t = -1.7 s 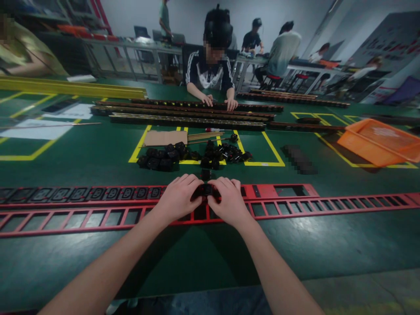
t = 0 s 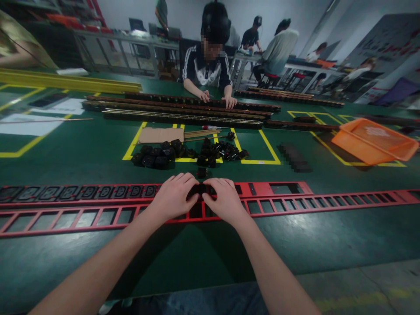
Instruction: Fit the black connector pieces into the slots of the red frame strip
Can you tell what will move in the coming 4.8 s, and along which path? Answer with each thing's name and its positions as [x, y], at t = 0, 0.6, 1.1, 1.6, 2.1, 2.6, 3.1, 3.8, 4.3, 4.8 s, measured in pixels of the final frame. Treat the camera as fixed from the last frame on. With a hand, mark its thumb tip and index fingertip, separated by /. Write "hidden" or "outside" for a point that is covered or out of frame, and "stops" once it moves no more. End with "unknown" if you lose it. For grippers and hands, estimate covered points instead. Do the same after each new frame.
black connector piece: [201, 173] [201, 173] [201, 173] [201, 173] [204, 176] [218, 182] [221, 189] stops
right hand: [207, 193]/[205, 185] [206, 193]/[205, 184] [208, 193]/[207, 185] [207, 192]/[206, 184] [204, 177]/[201, 172] [221, 185]/[219, 170] [224, 193]/[218, 181] [223, 194]/[216, 184] stops

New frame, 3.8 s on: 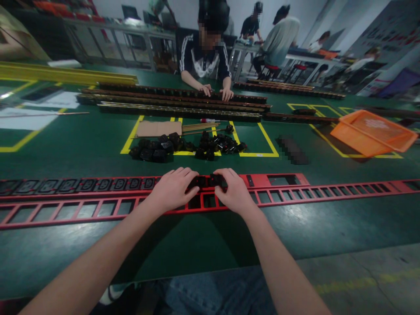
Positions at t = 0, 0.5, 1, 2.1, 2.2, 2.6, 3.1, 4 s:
black connector piece: [216, 180] [214, 180] [215, 180] [213, 180] [213, 180] [211, 180] [212, 180] [203, 182]

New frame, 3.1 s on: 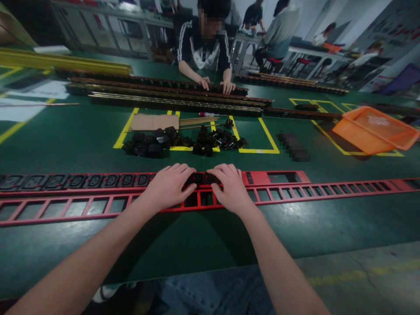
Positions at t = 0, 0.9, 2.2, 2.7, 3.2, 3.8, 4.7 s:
black connector piece: [210, 178] [193, 177] stops
black connector piece: hidden hidden hidden hidden [209, 155] [215, 158] [217, 166]
right hand: [215, 182]/[206, 173] [219, 175]/[211, 169] [221, 174]/[223, 172] [204, 179]/[205, 173] [207, 159]/[206, 150] [217, 160]/[220, 154] [209, 174]/[214, 158]

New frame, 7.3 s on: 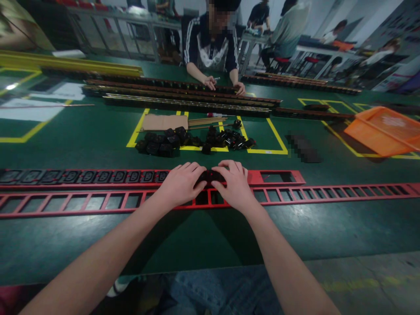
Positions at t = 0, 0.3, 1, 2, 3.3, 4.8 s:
left hand: [204, 181]/[205, 172] [204, 181]/[205, 172] [204, 181]/[205, 172] [207, 184]/[214, 177] [204, 186]/[211, 182] [207, 186]/[215, 179]
right hand: [214, 180]/[211, 170] [213, 181]/[210, 171] [213, 181]/[209, 171] [218, 177]/[214, 173] [201, 155]/[201, 148] [231, 170]/[232, 160]

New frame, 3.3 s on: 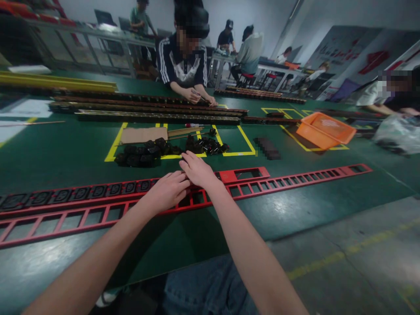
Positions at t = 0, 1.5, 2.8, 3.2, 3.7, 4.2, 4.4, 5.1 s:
black connector piece: hidden [210, 167] [211, 174] [211, 169] [211, 167] [208, 171] [208, 176] [208, 177]
right hand: [182, 162]/[182, 156] [210, 172]/[209, 163] [210, 165]/[214, 167] [210, 165]/[205, 163] [211, 172]/[205, 161] [205, 176]/[201, 164] [205, 180]/[200, 167] [206, 182]/[202, 173]

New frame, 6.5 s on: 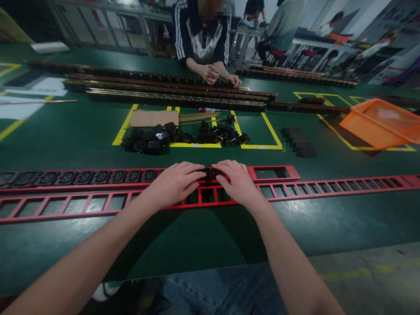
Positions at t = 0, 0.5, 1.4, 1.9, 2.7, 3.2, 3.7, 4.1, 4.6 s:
red slotted frame strip with black connectors: [139, 177] [139, 177] [139, 177] [139, 177] [100, 177] [102, 178] [105, 178] [104, 178] [127, 178]
black connector piece: [217, 173] [216, 173] [217, 173] [201, 172] [184, 171] [189, 174] [212, 180] stops
left hand: [197, 182]/[206, 176] [198, 182]/[205, 175] [195, 177]/[199, 167] [194, 176]/[198, 168] [189, 174]/[192, 171] [189, 177]/[194, 170] [158, 188]/[163, 174] [79, 195]/[84, 177] [94, 182]/[98, 171]
right hand: [218, 174]/[210, 167] [222, 170]/[220, 170] [216, 174]/[212, 166] [209, 175]/[202, 166] [201, 174]/[192, 166] [199, 176]/[193, 169] [198, 177]/[199, 170] [213, 171]/[212, 165] [238, 174]/[236, 166]

